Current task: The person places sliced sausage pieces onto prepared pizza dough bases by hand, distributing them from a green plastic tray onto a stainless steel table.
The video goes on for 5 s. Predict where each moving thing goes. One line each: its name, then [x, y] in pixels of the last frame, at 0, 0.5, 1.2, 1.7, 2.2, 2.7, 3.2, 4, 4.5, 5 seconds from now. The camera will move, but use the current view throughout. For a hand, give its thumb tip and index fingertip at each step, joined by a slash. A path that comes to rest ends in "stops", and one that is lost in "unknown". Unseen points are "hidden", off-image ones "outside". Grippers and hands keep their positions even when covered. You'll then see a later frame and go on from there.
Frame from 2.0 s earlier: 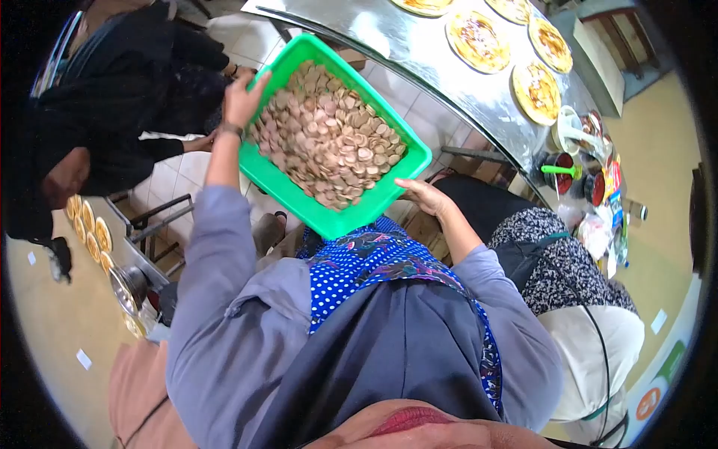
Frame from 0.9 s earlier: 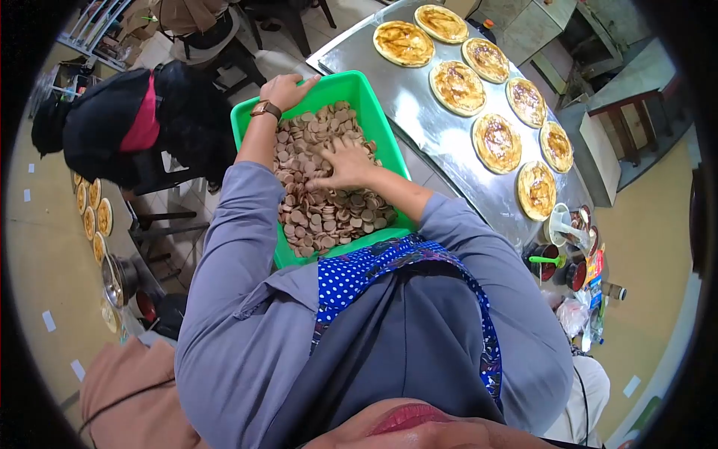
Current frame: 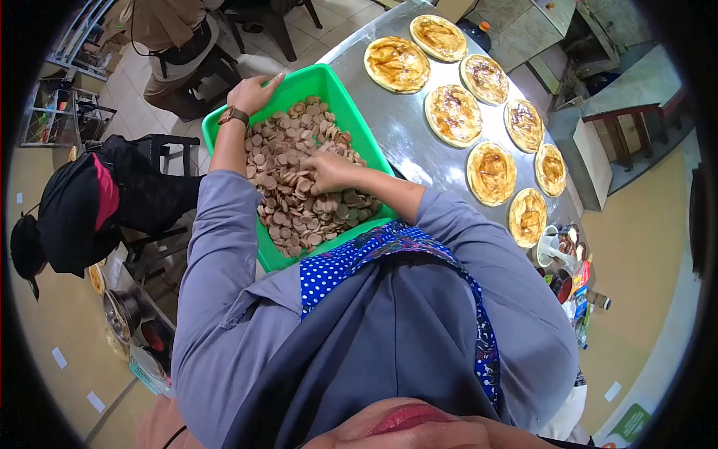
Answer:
green plastic tray of sausage slices: [301, 168] [320, 166] [317, 172] [313, 169] [312, 168] [322, 170] [330, 174] [321, 171] [323, 174] [293, 176]
handful of sausage slices: [315, 173] [377, 111] [403, 120] [424, 140] stops
handful of sausage slices: hidden hidden hidden hidden [328, 188] [340, 182] [414, 144] [446, 160] [461, 179] [461, 179]
left hand: [286, 76]/[267, 81] [294, 78]/[274, 85] [289, 86]/[268, 92] [301, 78]/[278, 80] [302, 77]/[282, 80] [308, 76]/[286, 77] [312, 78]/[289, 82] [293, 84]/[270, 89] [311, 89]/[289, 87] [276, 99]/[260, 98]
right hand: [313, 190]/[298, 167] [377, 111]/[363, 101] [411, 110]/[406, 105] [319, 210]/[306, 158] [342, 225]/[316, 187] [349, 206]/[337, 185] [410, 138]/[388, 133] [449, 168]/[447, 150] [375, 178]/[370, 166] [288, 229]/[276, 188]

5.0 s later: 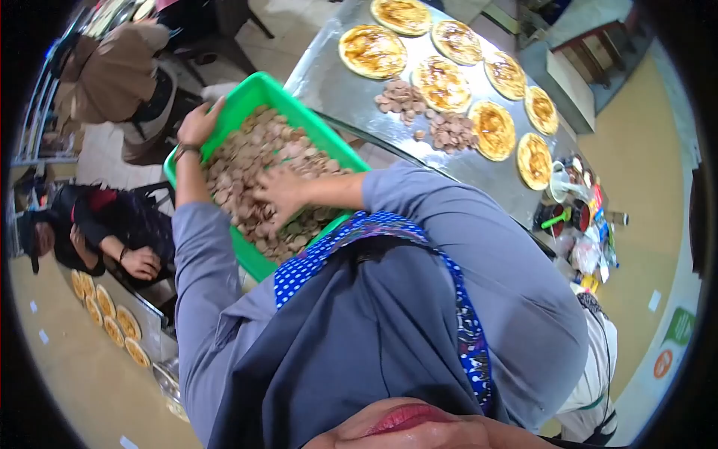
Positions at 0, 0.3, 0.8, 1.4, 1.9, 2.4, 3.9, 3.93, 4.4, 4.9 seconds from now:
green plastic tray of sausage slices: [267, 177] [260, 180] [280, 155] [289, 157] [280, 157] [246, 191] [241, 219] [240, 223] [227, 243] [87, 255]
handful of sausage slices: hidden [259, 204] [283, 192] [416, 106] [500, 182] [493, 180] hidden hidden hidden [525, 166]
left hand: [224, 100]/[209, 106] [209, 107]/[194, 114] [241, 73]/[226, 84] [243, 73]/[230, 88] [234, 79]/[219, 92] [185, 149]/[177, 158] [184, 257]/[184, 272] [185, 261]/[185, 276] [193, 297]/[196, 307] [98, 204]/[95, 206]
right hand: [277, 237]/[252, 196] [275, 241]/[245, 211] [290, 212]/[277, 196] [431, 89]/[414, 81] [508, 165]/[514, 165] [499, 154]/[513, 152] [248, 91]/[244, 96] [254, 87]/[251, 93] [330, 116]/[334, 121] [277, 173]/[279, 174]

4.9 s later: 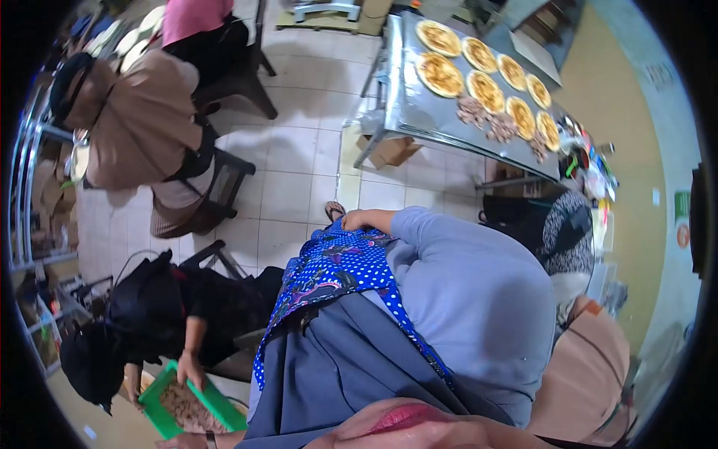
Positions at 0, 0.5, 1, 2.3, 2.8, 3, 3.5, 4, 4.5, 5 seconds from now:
left hand: [169, 353]/[165, 355] [263, 161]/[253, 175] [462, 123]/[465, 114] [517, 120]/[518, 114] [518, 105]/[520, 101] [512, 109]/[514, 106] [516, 135]/[518, 131] [517, 128]/[518, 124] stops
right hand: [344, 235]/[342, 234] [421, 203]/[420, 203] [518, 130]/[519, 128] [522, 104]/[525, 104] [526, 111]/[527, 111] [534, 128]/[534, 129] [534, 133]/[534, 130] [528, 116]/[528, 114] [526, 115]/[528, 115] [527, 121]/[528, 122]

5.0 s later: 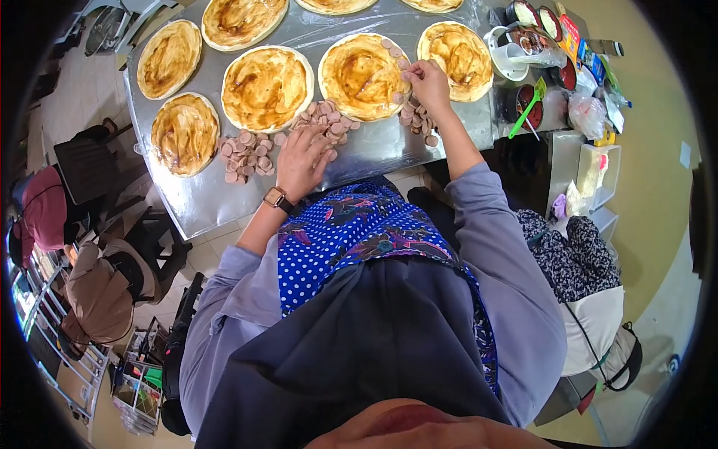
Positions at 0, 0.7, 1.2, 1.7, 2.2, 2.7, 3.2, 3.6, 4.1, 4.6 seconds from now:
left hand: [329, 152]/[330, 141] [325, 156]/[325, 145] [360, 143]/[365, 126] [398, 123]/[403, 99] unknown
right hand: [402, 76]/[408, 74] [427, 118]/[422, 103] [423, 115]/[426, 108] [414, 92]/[415, 88] [416, 100]/[416, 94] [390, 103]/[395, 102] [424, 87]/[426, 87] [403, 97]/[404, 98] [397, 122]/[393, 113] [406, 115]/[413, 112]

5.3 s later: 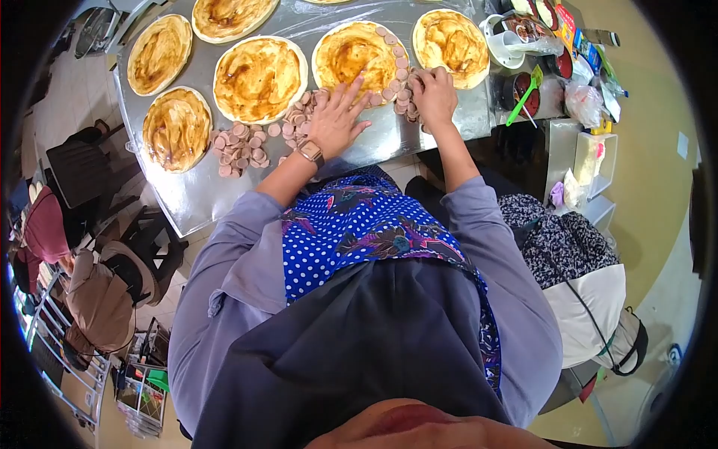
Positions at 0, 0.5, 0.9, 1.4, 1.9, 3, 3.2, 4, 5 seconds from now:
left hand: [368, 123]/[370, 93] [331, 141]/[325, 113] [331, 140]/[325, 112] [321, 143]/[316, 115] [316, 143]/[310, 117] [321, 118]/[314, 96] [321, 117]/[314, 95] [314, 134]/[308, 110] [306, 133]/[297, 111]
right hand: [413, 80]/[418, 76] [419, 78]/[418, 70] [360, 101]/[359, 96] [345, 97]/[342, 94] [347, 99]/[348, 96] [349, 97]/[341, 94] [330, 98]/[321, 94] [335, 86]/[334, 82] [328, 86]/[330, 79]

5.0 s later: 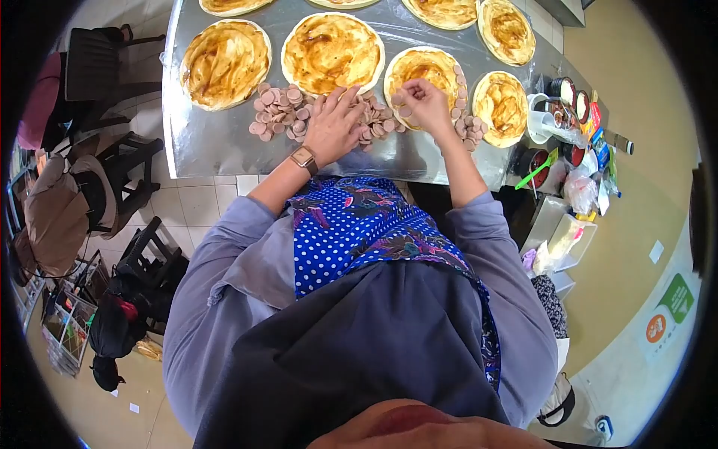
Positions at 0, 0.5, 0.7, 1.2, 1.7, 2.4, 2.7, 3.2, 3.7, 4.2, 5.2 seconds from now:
round sausage slice: hidden hidden hidden hidden hidden hidden [395, 69] [415, 56] stops
left hand: [363, 128]/[364, 105] [358, 128]/[359, 104] [359, 128]/[360, 105] [353, 124]/[353, 104] [352, 126]/[352, 106] stops
right hand: [398, 95]/[401, 90] [398, 75]/[400, 73] [400, 73]/[402, 71] [378, 101]/[376, 90] [395, 75]/[394, 73] [375, 93]/[373, 88] [394, 71]/[394, 67] [422, 51]/[426, 49] [383, 116]/[371, 108] [380, 120]/[373, 111] [451, 54]/[452, 50]

